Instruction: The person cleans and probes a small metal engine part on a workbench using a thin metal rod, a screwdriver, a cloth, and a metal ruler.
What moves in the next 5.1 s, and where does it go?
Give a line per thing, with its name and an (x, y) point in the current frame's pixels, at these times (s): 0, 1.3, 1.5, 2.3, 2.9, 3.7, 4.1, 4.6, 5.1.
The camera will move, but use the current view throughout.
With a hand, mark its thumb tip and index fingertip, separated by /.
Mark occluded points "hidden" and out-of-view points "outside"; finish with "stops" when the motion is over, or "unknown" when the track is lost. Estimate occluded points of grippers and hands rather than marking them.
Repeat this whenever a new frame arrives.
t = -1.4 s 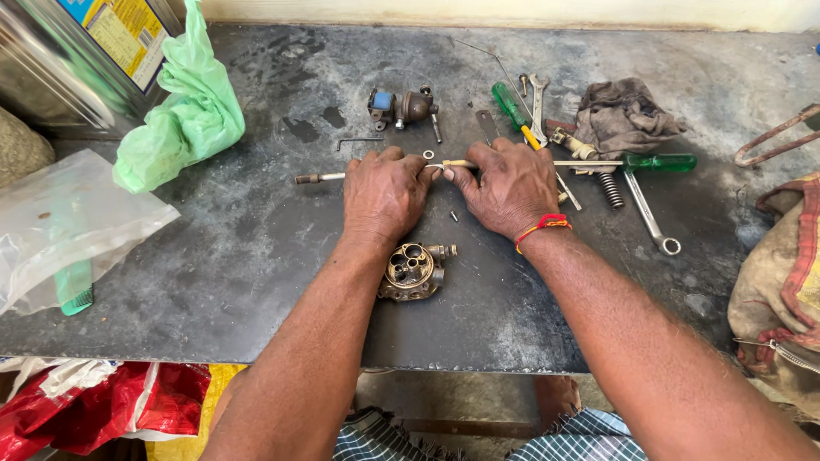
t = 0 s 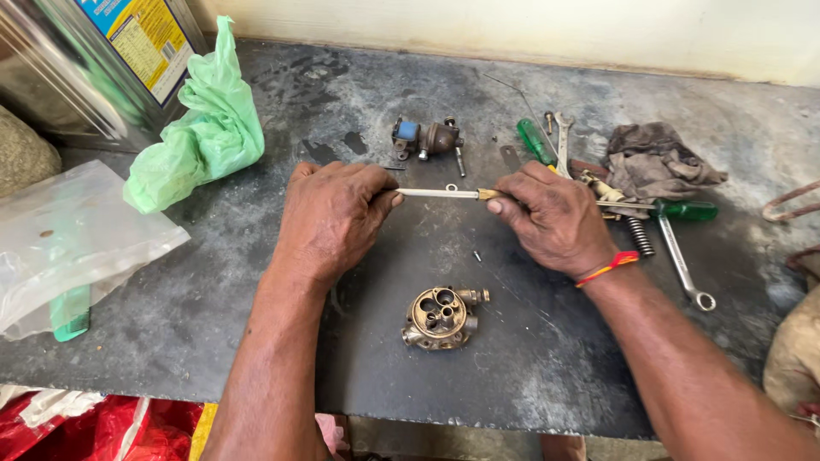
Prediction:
long metal tube with brass end: (416, 192) (418, 195) (420, 193) (423, 192) (425, 186) (406, 131) (360, 134) (340, 126) (367, 136)
grey cloth rag: (657, 161) (657, 161) (657, 161) (657, 161) (657, 161) (657, 161) (657, 161) (663, 150) (431, 187)
left hand: (398, 198)/(388, 195) (402, 199)/(391, 188) (403, 199)/(392, 188) (404, 191)/(388, 191) (404, 189)/(389, 182) (437, 172)/(440, 156) (420, 165)/(427, 166) (398, 159)/(404, 168) (427, 189)/(433, 182)
right hand: (490, 207)/(500, 197) (513, 219)/(520, 203) (515, 217)/(521, 203) (518, 202)/(522, 202) (515, 204)/(521, 202) (512, 168)/(500, 197) (505, 177)/(494, 197) (684, 129)/(690, 134) (441, 190)/(450, 175)

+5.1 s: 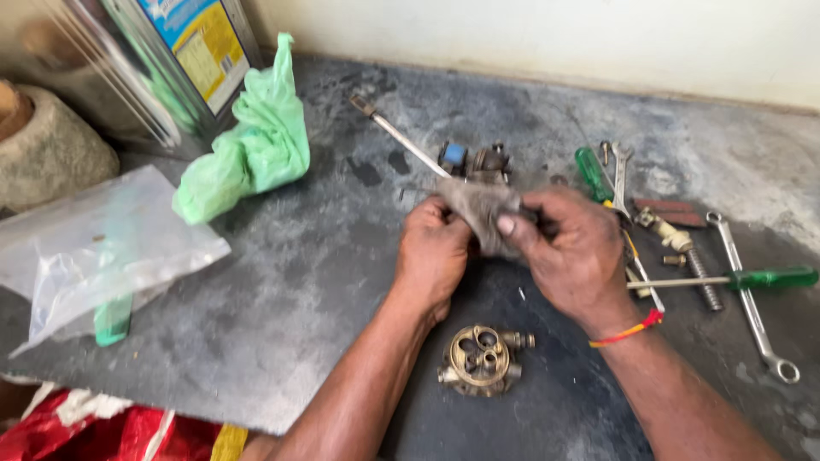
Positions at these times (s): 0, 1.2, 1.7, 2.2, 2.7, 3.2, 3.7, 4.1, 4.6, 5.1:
long metal tube with brass end: (420, 155) (605, 132) (614, 154) (596, 144) (606, 142) (619, 153) (638, 152) (598, 126) (617, 158) (545, 133)
grey cloth rag: (487, 214) (543, 214) (550, 212) (554, 230) (544, 231) (540, 242) (542, 251) (539, 236) (543, 223) (566, 203)
left hand: (478, 213)/(485, 206) (515, 224)/(521, 244) (523, 238)/(515, 227) (508, 225)/(508, 244) (512, 223)/(521, 253) (496, 217)/(514, 258) (507, 226)/(513, 266) (502, 214)/(505, 241) (514, 249)/(499, 248) (505, 227)/(508, 214)
right hand: (496, 217)/(507, 202) (535, 207)/(521, 202) (558, 178)/(545, 190) (551, 187)/(541, 202) (534, 208)/(520, 205) (540, 231)/(530, 214) (536, 221)/(531, 214) (558, 202)/(552, 187) (527, 196)/(526, 205) (589, 168)/(581, 160)

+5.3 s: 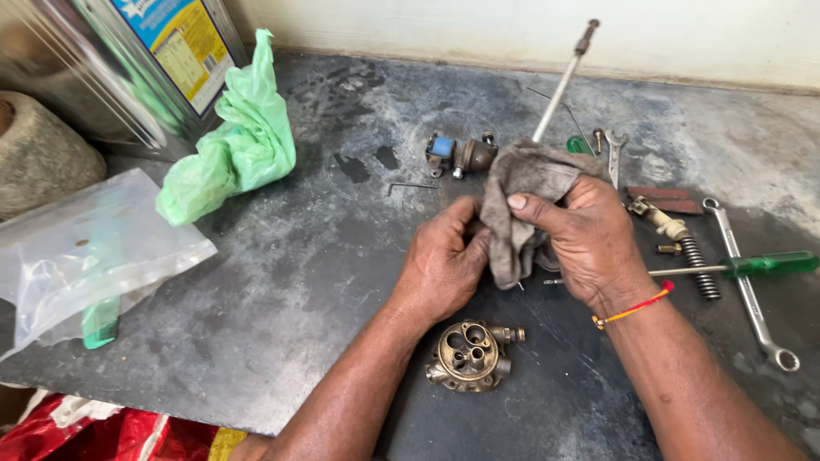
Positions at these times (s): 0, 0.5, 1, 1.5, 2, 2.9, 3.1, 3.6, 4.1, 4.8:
long metal tube with brass end: (545, 122) (541, 115) (427, 127) (327, 128) (395, 158) (414, 172) (405, 168) (397, 180) (403, 170) (403, 170)
grey cloth rag: (523, 199) (541, 202) (573, 189) (593, 178) (617, 206) (637, 193) (637, 193) (637, 193) (637, 193) (796, 136)
small metal washer: (483, 212) (483, 212) (483, 212) (483, 212) (483, 212) (476, 220) (495, 220) (538, 219) stops
left hand: (495, 234)/(495, 222) (506, 227)/(516, 222) (478, 208)/(482, 193) (414, 169)/(406, 174) (432, 208)/(414, 216) (430, 222)/(408, 221) (420, 217)/(397, 212) (418, 215)/(383, 199) (454, 211)/(438, 203) (466, 228)/(446, 220)
right hand: (513, 203)/(509, 184) (540, 191)/(534, 167) (601, 168)/(597, 150) (686, 115)/(672, 114) (645, 181)/(669, 154) (491, 228)/(483, 212) (510, 230)/(496, 223) (488, 393)/(478, 286) (513, 285)/(535, 233) outside

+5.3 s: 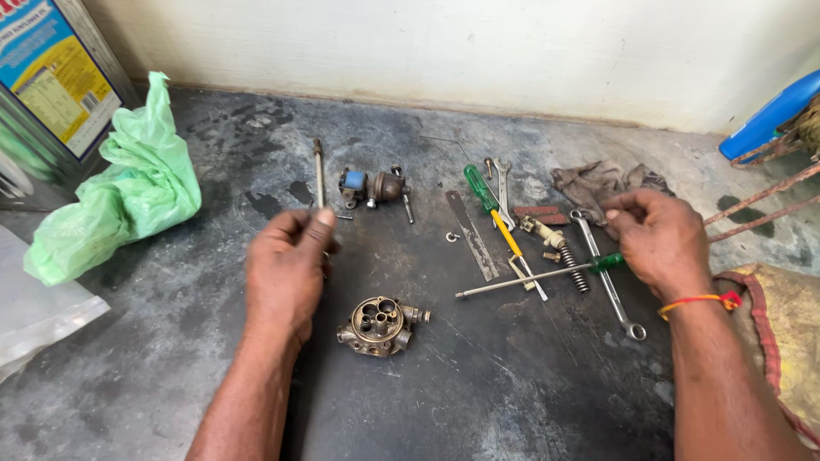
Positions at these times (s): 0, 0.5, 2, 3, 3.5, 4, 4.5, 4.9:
round brass carburetor body: (378, 325) (378, 325) (378, 325) (376, 327) (400, 337) (375, 266) stops
green screwdriver with bare steel shaft: (570, 270) (557, 268) (490, 302) stops
short thin metal plunger rod: (405, 197) (405, 197) (429, 198) (453, 239) (460, 254) (459, 264) (453, 262) (459, 259)
small open-end wrench: (502, 193) (502, 193) (492, 186) (482, 198) stops
left hand: (330, 213)/(333, 225) (280, 201)/(283, 210) (328, 217)/(311, 215) (390, 371)/(342, 296) (405, 391)/(386, 309) (401, 300)/(354, 219) (405, 299)/(359, 246) (400, 295)/(375, 228)
right hand: (610, 215)/(610, 207) (596, 253)/(599, 244) (438, 214)/(456, 223) (442, 269)/(451, 259) (439, 271)/(454, 247) (444, 275)/(459, 248) (458, 261)/(475, 232) (468, 255)/(501, 223)

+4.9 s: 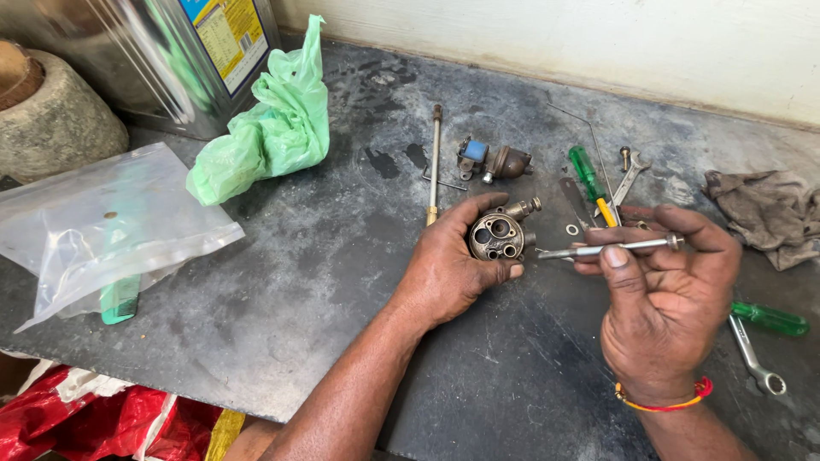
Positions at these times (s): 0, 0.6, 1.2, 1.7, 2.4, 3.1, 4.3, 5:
round brass carburetor body: (497, 237) (504, 245) (506, 249) (489, 227) (488, 232) (476, 225) (485, 228) (489, 227)
green screwdriver with yellow shaft: (602, 205) (602, 205) (602, 205) (602, 205) (602, 205) (602, 205) (607, 181) (637, 260)
short thin metal plunger rod: (609, 248) (578, 261) (594, 251) (620, 252) (554, 272) (512, 299) stops
left hand: (520, 275)/(502, 200) (530, 286)/(502, 211) (528, 289)/(499, 219) (455, 200)/(513, 217) (451, 198)/(503, 213) (443, 201)/(498, 204) (448, 202)/(504, 211) (450, 202)/(503, 212)
right hand: (619, 246)/(671, 218) (584, 263)/(621, 237) (590, 245)/(630, 226) (629, 245)/(665, 228) (546, 272)/(550, 260) (644, 233)/(648, 225) (628, 228)/(643, 230) (537, 252)/(566, 235)

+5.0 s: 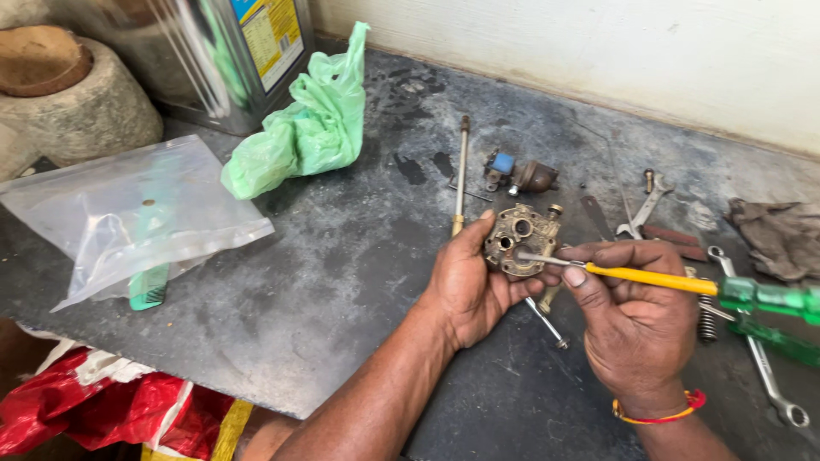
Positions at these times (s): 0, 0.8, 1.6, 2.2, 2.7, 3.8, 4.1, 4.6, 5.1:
green screwdriver with yellow shaft: (692, 286) (649, 266) (664, 251) (658, 264) (668, 233) (703, 243) (692, 257) (641, 303) (623, 321)
left hand: (486, 213)/(540, 227) (491, 213)/(534, 227) (496, 213)/(538, 233) (503, 215)/(537, 233) (501, 216)/(542, 234) (482, 212)/(529, 230) (482, 213)/(532, 230) (483, 215)/(532, 228) (481, 220)/(512, 219)
right hand: (578, 270)/(610, 255) (545, 243)/(568, 237) (545, 250)/(564, 243) (540, 251)/(557, 243) (545, 250)/(561, 241) (570, 251)/(588, 242) (563, 250)/(583, 242) (538, 258)/(551, 258) (530, 256)/(550, 263)

